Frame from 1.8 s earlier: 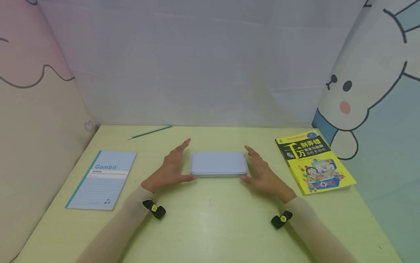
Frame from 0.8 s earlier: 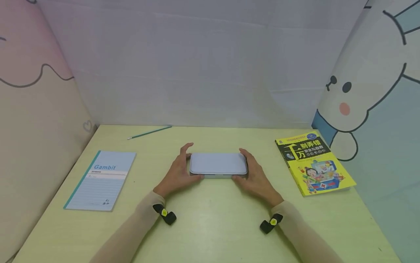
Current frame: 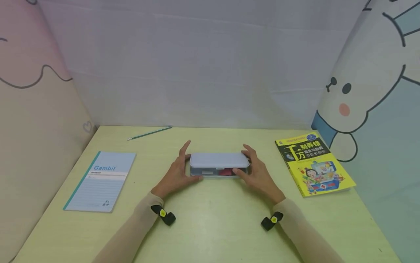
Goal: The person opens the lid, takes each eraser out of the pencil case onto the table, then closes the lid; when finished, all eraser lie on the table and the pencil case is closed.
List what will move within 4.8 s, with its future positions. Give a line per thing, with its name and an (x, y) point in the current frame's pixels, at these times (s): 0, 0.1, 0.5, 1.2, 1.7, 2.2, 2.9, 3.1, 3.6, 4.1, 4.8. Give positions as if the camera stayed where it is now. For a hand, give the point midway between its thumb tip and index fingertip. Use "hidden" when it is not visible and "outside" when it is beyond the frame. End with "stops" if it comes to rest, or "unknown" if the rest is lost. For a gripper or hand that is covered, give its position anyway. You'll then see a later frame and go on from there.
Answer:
light blue pencil case: (219, 165) (219, 165) (218, 164) (218, 159) (219, 157) stops
right hand: (238, 158) (238, 155) (242, 144) (241, 135) (240, 141) (240, 142) (243, 142) (243, 146) (236, 162) (231, 168) (232, 166)

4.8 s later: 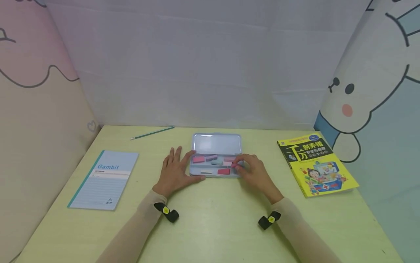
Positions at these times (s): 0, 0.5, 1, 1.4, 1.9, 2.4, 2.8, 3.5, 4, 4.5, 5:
dark pink eraser: (236, 167) (240, 159) (251, 150) (252, 148) (249, 149) stops
right hand: (234, 166) (238, 156) (249, 147) (251, 146) (248, 149) (247, 150) (247, 150) (246, 147) (235, 161) (227, 171) (226, 172)

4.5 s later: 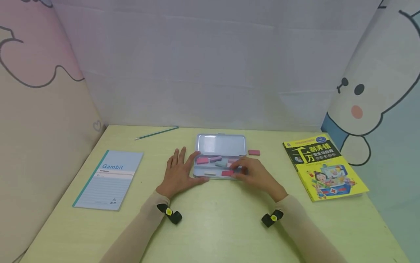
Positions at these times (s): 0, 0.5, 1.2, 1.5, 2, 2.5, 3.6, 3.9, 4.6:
coral red eraser: (227, 173) (227, 173) (235, 168) (248, 158) (264, 152) (267, 153) stops
right hand: (231, 173) (230, 173) (238, 166) (251, 157) (267, 152) (270, 153) (257, 151) (241, 156) (222, 163)

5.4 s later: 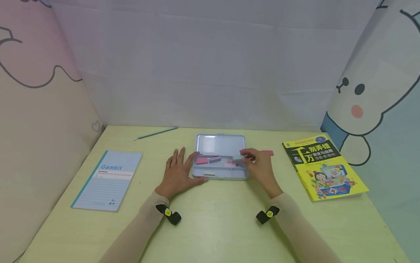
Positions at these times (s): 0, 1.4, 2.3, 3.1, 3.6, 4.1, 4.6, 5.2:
light blue eraser: (238, 161) (255, 160) stops
light pink eraser: (230, 161) (230, 161) (230, 161) (232, 160) (238, 155) (253, 152) (268, 155) (268, 161)
right hand: (241, 156) (258, 158) (245, 159) (236, 162) (243, 156) (255, 151) (270, 154) (270, 160)

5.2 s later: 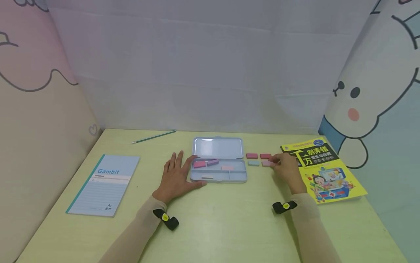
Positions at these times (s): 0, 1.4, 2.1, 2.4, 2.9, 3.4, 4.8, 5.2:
pale pinkish white eraser: (228, 168) (228, 168) (228, 168) (226, 168) (228, 168) (229, 166) (251, 165) (254, 170)
right hand: (269, 163) (243, 159) (231, 168) (231, 169) (231, 167) (230, 167) (253, 163) (257, 168)

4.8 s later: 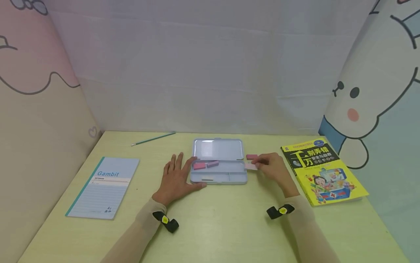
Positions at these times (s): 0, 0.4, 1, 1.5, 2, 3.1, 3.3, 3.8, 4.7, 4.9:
purple eraser: (212, 164) (212, 164) (212, 164) (212, 164) (212, 164) (219, 163) (228, 163) (252, 163) (269, 173) (269, 172)
right hand: (253, 164) (257, 169) (257, 165) (244, 161) (220, 162) (220, 163) (228, 162) (252, 160) (271, 170) (271, 170)

